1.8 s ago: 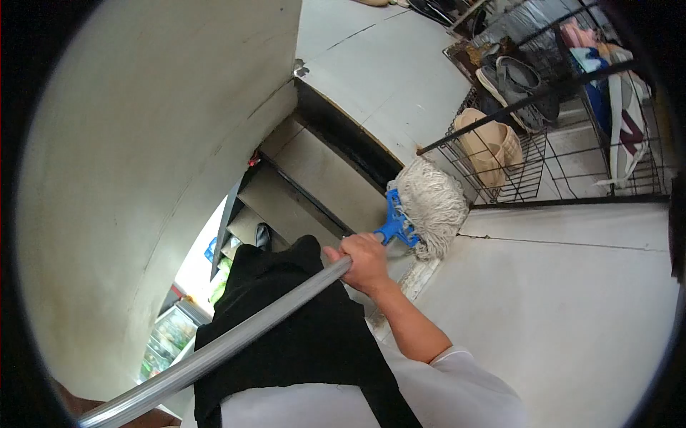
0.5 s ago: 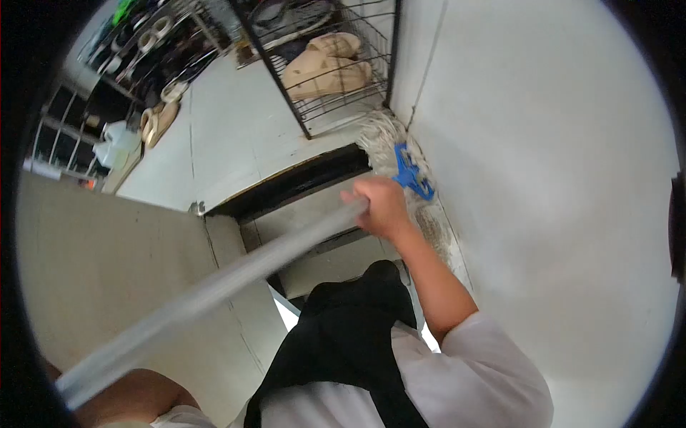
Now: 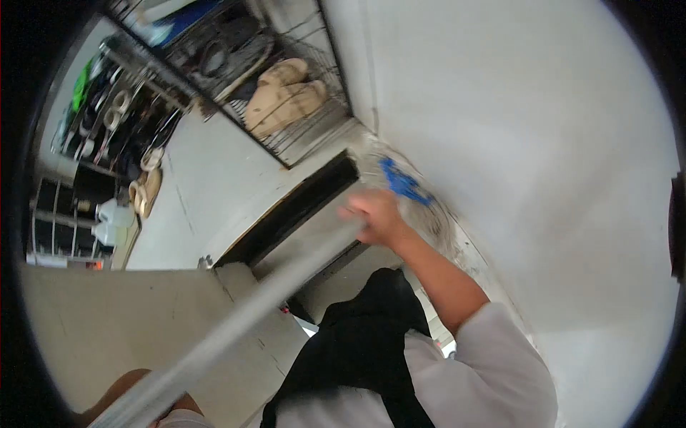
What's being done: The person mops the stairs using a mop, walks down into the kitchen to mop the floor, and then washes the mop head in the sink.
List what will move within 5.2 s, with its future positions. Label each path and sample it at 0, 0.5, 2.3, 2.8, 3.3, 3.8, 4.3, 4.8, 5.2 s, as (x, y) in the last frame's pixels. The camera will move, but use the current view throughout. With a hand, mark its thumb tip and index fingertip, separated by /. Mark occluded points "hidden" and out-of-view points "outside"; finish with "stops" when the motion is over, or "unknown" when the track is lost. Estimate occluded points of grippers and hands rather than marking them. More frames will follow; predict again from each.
string mop with metal handle and blue clamp: (382, 254) (445, 262) (524, 413) (530, 404) (546, 419) (550, 410) outside outside outside

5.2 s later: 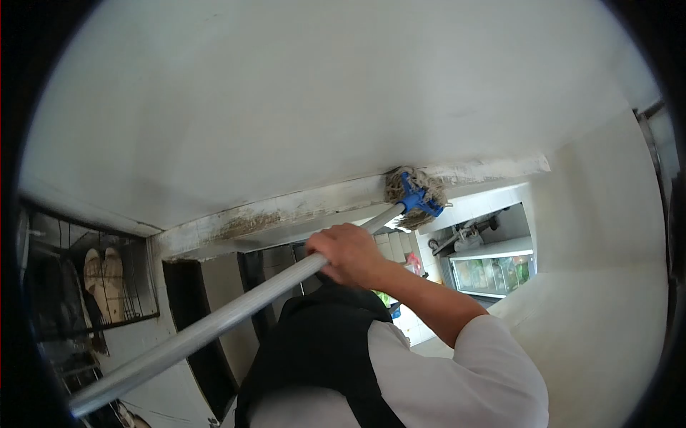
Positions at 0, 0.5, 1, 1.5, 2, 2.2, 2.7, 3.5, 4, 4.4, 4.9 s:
string mop with metal handle and blue clamp: (311, 264) (232, 287) (122, 349) (114, 355) (145, 387) (156, 378) (171, 322) (196, 371) (167, 296) (187, 277) (229, 317)
right hand: (316, 263)/(312, 250) (177, 347)/(171, 325) (123, 368)/(116, 337) (70, 345)/(78, 337) (99, 380)/(103, 375) (115, 353)/(119, 349) (104, 310)/(119, 306) (144, 371)/(150, 364) (69, 295)/(88, 285) (60, 209)/(77, 219) (121, 280)/(139, 282)

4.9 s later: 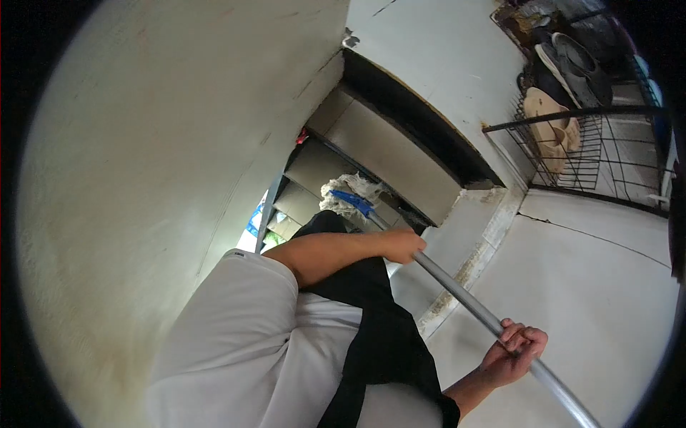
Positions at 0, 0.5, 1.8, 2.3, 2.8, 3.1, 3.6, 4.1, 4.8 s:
string mop with metal handle and blue clamp: (431, 266) (375, 212) hidden (343, 252) (358, 260) (386, 289) (393, 305) (347, 282) (310, 253)
left hand: (409, 257)/(413, 251) (330, 199)/(329, 179) unknown
right hand: (548, 346)/(532, 339) (548, 301)/(528, 299) unknown

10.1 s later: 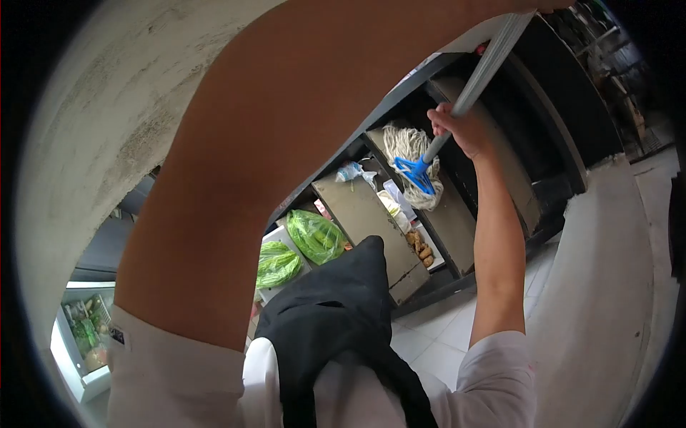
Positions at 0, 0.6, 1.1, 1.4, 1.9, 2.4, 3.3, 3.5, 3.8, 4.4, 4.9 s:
string mop with metal handle and blue clamp: hidden (514, 217) (463, 252) (434, 261) (413, 208) (355, 166) (331, 201) (342, 204) (365, 234) (410, 236) (416, 235)

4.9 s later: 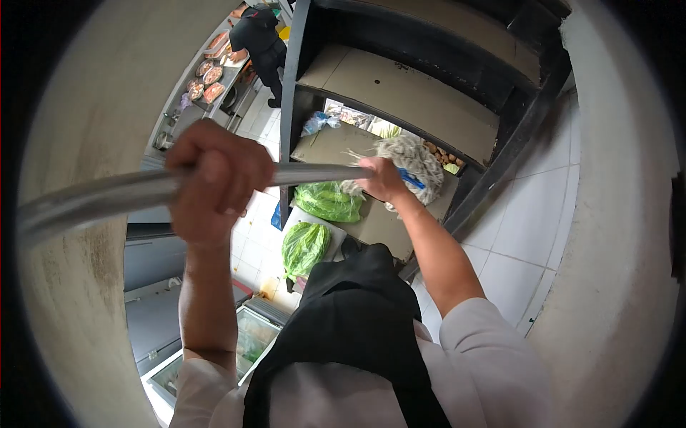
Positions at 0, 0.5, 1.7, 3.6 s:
string mop with metal handle and blue clamp: (348, 172) (340, 223) (334, 264) (405, 214)
left hand: (204, 156)/(234, 165) (212, 229)/(235, 232) unknown
right hand: (356, 175)/(363, 170) (366, 213)/(375, 213) (340, 256)/(342, 253) (418, 164)/(415, 161)

